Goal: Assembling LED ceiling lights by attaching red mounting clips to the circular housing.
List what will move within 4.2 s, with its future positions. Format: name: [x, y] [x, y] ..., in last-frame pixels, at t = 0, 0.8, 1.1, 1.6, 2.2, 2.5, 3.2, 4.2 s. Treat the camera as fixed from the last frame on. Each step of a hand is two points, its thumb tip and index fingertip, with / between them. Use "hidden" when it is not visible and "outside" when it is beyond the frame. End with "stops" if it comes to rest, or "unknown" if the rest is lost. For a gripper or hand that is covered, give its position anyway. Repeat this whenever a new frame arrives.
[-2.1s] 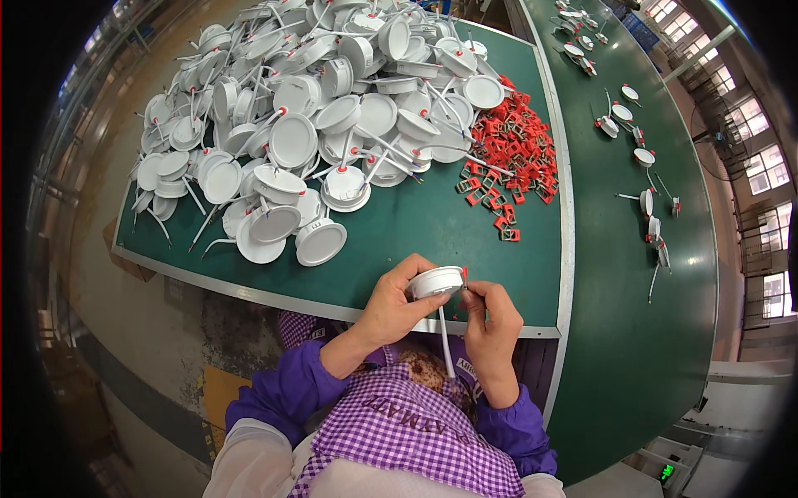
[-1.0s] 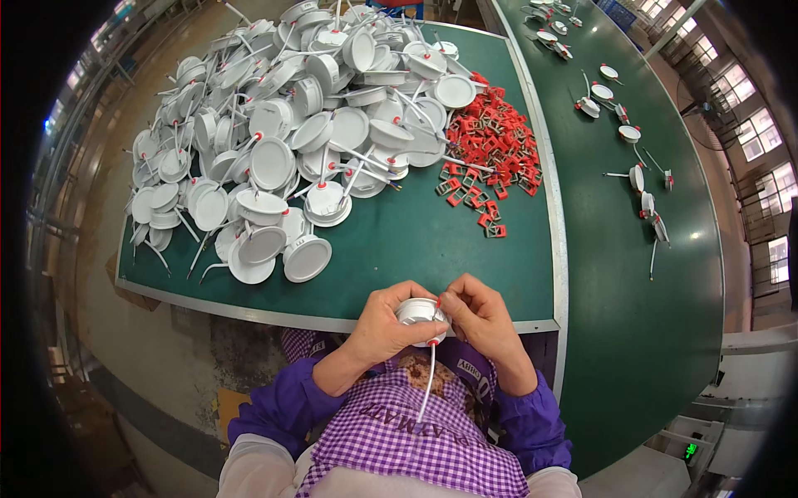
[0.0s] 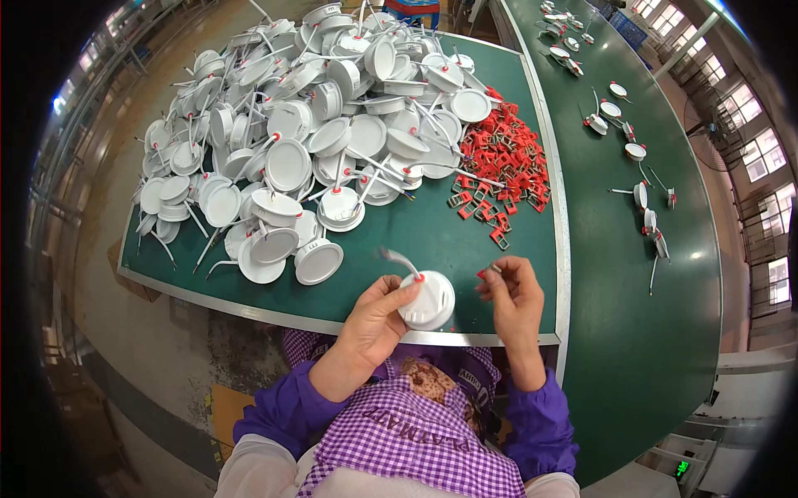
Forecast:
white round LED light with cable: [426, 300] [434, 298] [436, 297] [432, 313] [431, 331] [496, 295] [650, 206] [650, 206]
white round LED light with cable: [318, 261] [318, 261] [318, 261] [318, 261] [318, 261] [318, 261] [370, 296] [419, 300]
red spring clip: [487, 271] [458, 293] [460, 292] [460, 304] [461, 316] [522, 297] hidden hidden
red spring clip: [499, 238] [499, 238] [499, 238] [499, 238] [499, 238] [499, 238] [491, 241] [443, 286]
left hand: [410, 284]/[413, 273] [445, 312]/[442, 287] [447, 309]/[446, 284] [447, 331]/[445, 307] [451, 344]/[448, 318] [413, 321]/[412, 272] [375, 298]/[369, 274] [433, 307]/[422, 285]
right hand: [485, 274]/[490, 268] [461, 310]/[466, 301] [462, 307]/[465, 300] [454, 318]/[467, 294] [457, 316]/[457, 322] [534, 293]/[527, 297] [494, 245]/[505, 244] [458, 293]/[462, 283]

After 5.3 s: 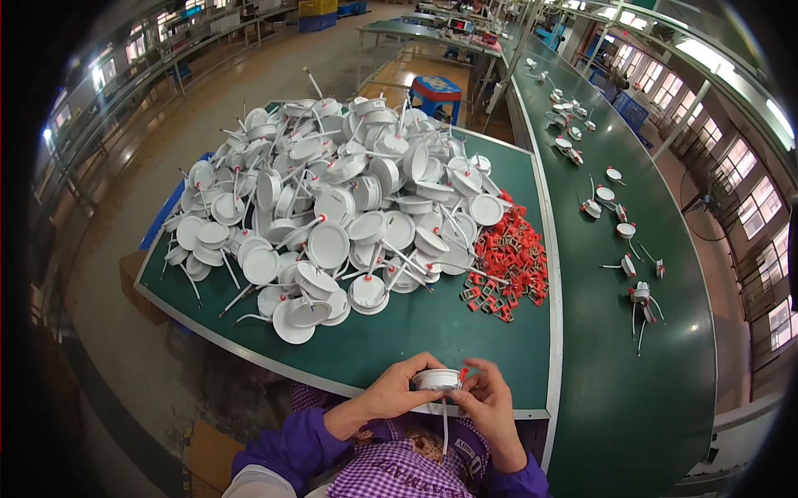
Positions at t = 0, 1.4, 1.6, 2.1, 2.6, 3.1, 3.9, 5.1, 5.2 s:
white round LED light with cable: [436, 380] [428, 362] [425, 360] [437, 359] [432, 351] [433, 359] [457, 376] [600, 300] [600, 300]
white round LED light with cable: [309, 312] [309, 312] [309, 312] [309, 312] [309, 312] [309, 312] [309, 312] [380, 338] [415, 353]
red spring clip: [463, 375] [404, 351] hidden hidden hidden hidden hidden hidden hidden
red spring clip: hidden [508, 312] [503, 316] [482, 338] [454, 353] [461, 360] [458, 380] hidden hidden
left hand: [441, 393]/[443, 371] [416, 352]/[412, 342] [420, 359]/[419, 349] [442, 360]/[436, 349] [445, 364]/[435, 348] [440, 383]/[440, 360] [455, 398]/[447, 384] [377, 346]/[373, 326] [401, 360]/[404, 338]
right hand: [457, 386]/[467, 370] [508, 312]/[519, 313] [505, 320]/[516, 321] [485, 346]/[488, 344] [458, 370]/[460, 361] [453, 377]/[463, 366] [457, 378]/[454, 384] [493, 334]/[499, 329] [491, 334]/[497, 330]

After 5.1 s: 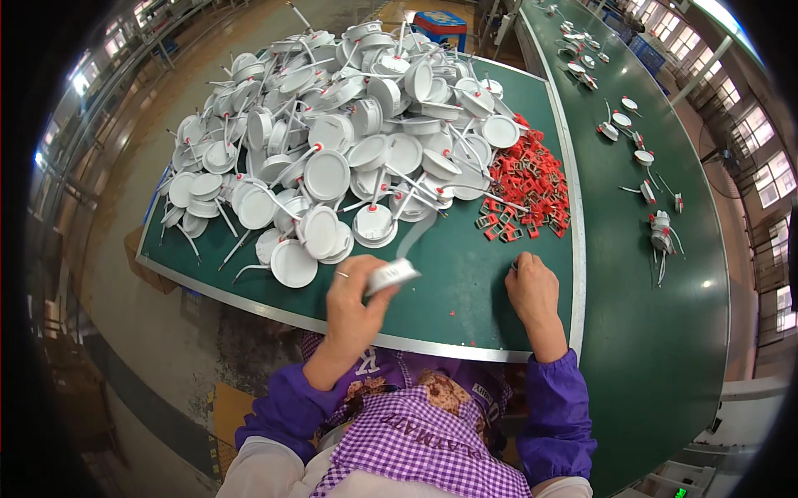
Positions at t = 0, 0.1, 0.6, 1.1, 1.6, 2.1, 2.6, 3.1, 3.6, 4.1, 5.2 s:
white round LED light with cable: [390, 276] [429, 291] [449, 300] [443, 308] [450, 305] [452, 305] [445, 308] [450, 303] [439, 324] [436, 310] [438, 294]
red spring clip: [514, 265] [511, 264] [479, 289] [508, 275] [472, 291] [475, 293] [470, 293] [472, 294] [459, 318] [445, 284] hidden
left hand: [388, 285]/[382, 263] [414, 299]/[415, 275] [452, 311]/[448, 271] [450, 319]/[441, 290] [460, 315]/[452, 291] [462, 321]/[456, 294] [457, 318]/[449, 293] [458, 315]/[456, 290] [455, 346]/[450, 320] [446, 306]/[443, 291] [450, 307]/[442, 292]
right hand: [513, 267]/[520, 262] [511, 268]/[518, 263] [482, 303]/[480, 302] [515, 288]/[516, 280] [484, 311]/[484, 300] [485, 314]/[484, 303] [484, 315]/[482, 301] [477, 315]/[480, 303] [461, 337]/[460, 310] [519, 251]/[518, 236] [479, 294]/[484, 290]

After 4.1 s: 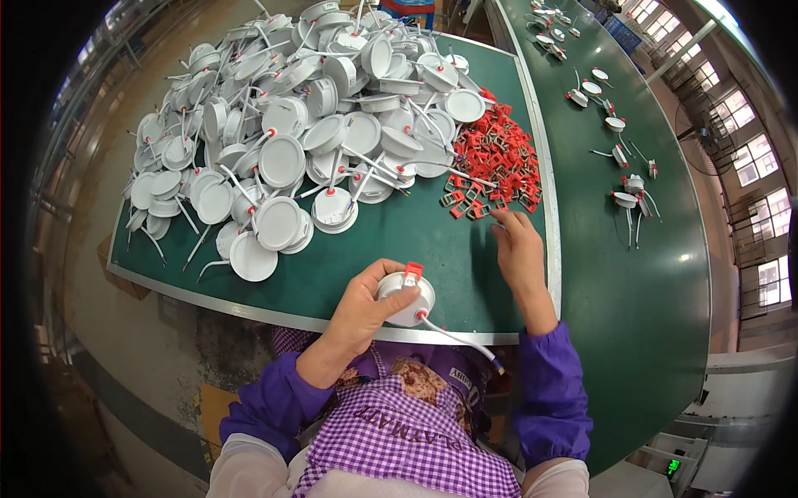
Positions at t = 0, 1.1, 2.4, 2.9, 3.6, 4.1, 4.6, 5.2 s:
white round LED light with cable: [407, 299] [404, 281] [407, 301] [419, 318] [412, 326] [618, 224] [644, 213] [644, 213]
white round LED light with cable: [278, 223] [278, 223] [278, 223] [278, 223] [278, 223] [279, 221] [323, 245] [309, 242]
white round LED light with cable: [333, 208] [333, 208] [333, 208] [333, 208] [333, 208] [333, 208] [333, 208] [373, 239]
red spring clip: hidden [446, 269] [438, 296] [448, 302] [431, 307] hidden hidden hidden
left hand: [418, 293]/[414, 276] [422, 294]/[414, 277] [433, 323]/[426, 293] [449, 323]/[437, 303] [433, 330]/[425, 307] [299, 251]/[290, 204] [338, 262]/[313, 208] [335, 264]/[302, 216]
right hand: [493, 230]/[491, 215] [452, 278]/[458, 274] [433, 309]/[435, 283] [447, 299]/[445, 300] [433, 302]/[437, 321] [541, 243]/[533, 243] [477, 238]/[487, 236] [480, 253]/[477, 252]

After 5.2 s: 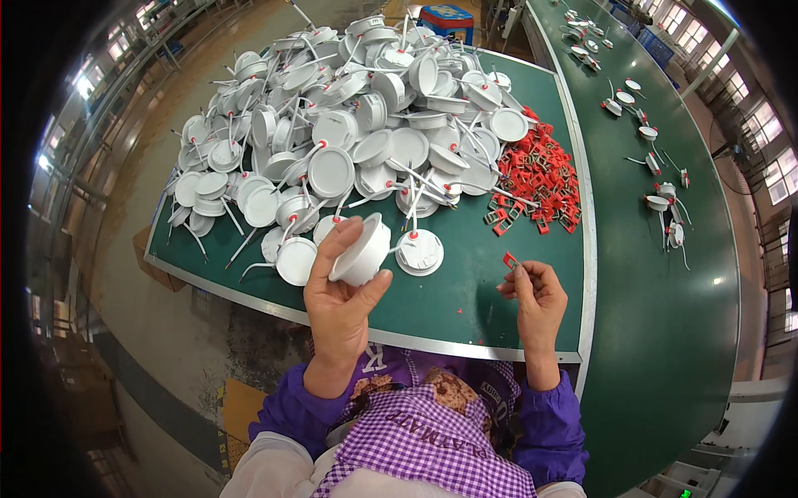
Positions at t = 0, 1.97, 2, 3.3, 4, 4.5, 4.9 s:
white round LED light with cable: [362, 251] [463, 310] [462, 307] [466, 318] [457, 310] [460, 298] [459, 290]
red spring clip: [510, 261] [495, 294] [493, 292] hidden hidden hidden [436, 308]
red spring clip: hidden hidden hidden hidden [528, 220] [512, 272] [490, 287]
left hand: [383, 274]/[353, 226] [498, 320]/[490, 299] [499, 316]/[488, 295] [469, 312]/[477, 293] [456, 313]/[460, 298] [469, 306]/[464, 289] [471, 304]/[465, 282]
right hand: [519, 269]/[516, 268] [494, 310]/[491, 290] [494, 307]/[490, 289] [494, 231]/[491, 218] [520, 237]/[524, 230] [514, 280]/[515, 275] [495, 306]/[496, 293]

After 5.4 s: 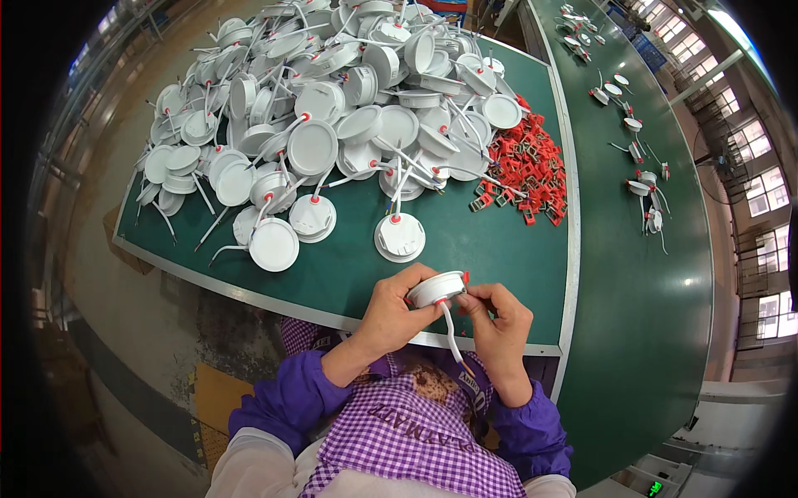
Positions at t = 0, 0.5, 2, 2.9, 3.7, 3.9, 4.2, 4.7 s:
white round LED light with cable: [436, 290] [438, 307] [647, 259] stops
white round LED light with cable: [399, 237] [399, 237] [429, 289] [433, 280] [430, 301] [428, 303] [427, 329] [422, 322]
red spring clip: [465, 280] [463, 305] hidden hidden hidden hidden hidden hidden
red spring clip: hidden hidden [487, 205] [461, 279] [461, 296] [459, 293] [450, 310] [442, 301]
left hand: [445, 303]/[442, 284] [452, 332]/[446, 300] [438, 307]/[423, 261] [446, 289]/[434, 268] [441, 312]/[438, 290] [439, 316]/[436, 296] [448, 336]/[449, 297] [446, 320]/[437, 276]
right hand: [463, 299]/[468, 291] [457, 315]/[463, 299] [479, 207]/[494, 205] [464, 295]/[466, 284] [455, 310]/[461, 306] [454, 311]/[463, 309] [452, 322]/[456, 316] [475, 296]/[472, 290]

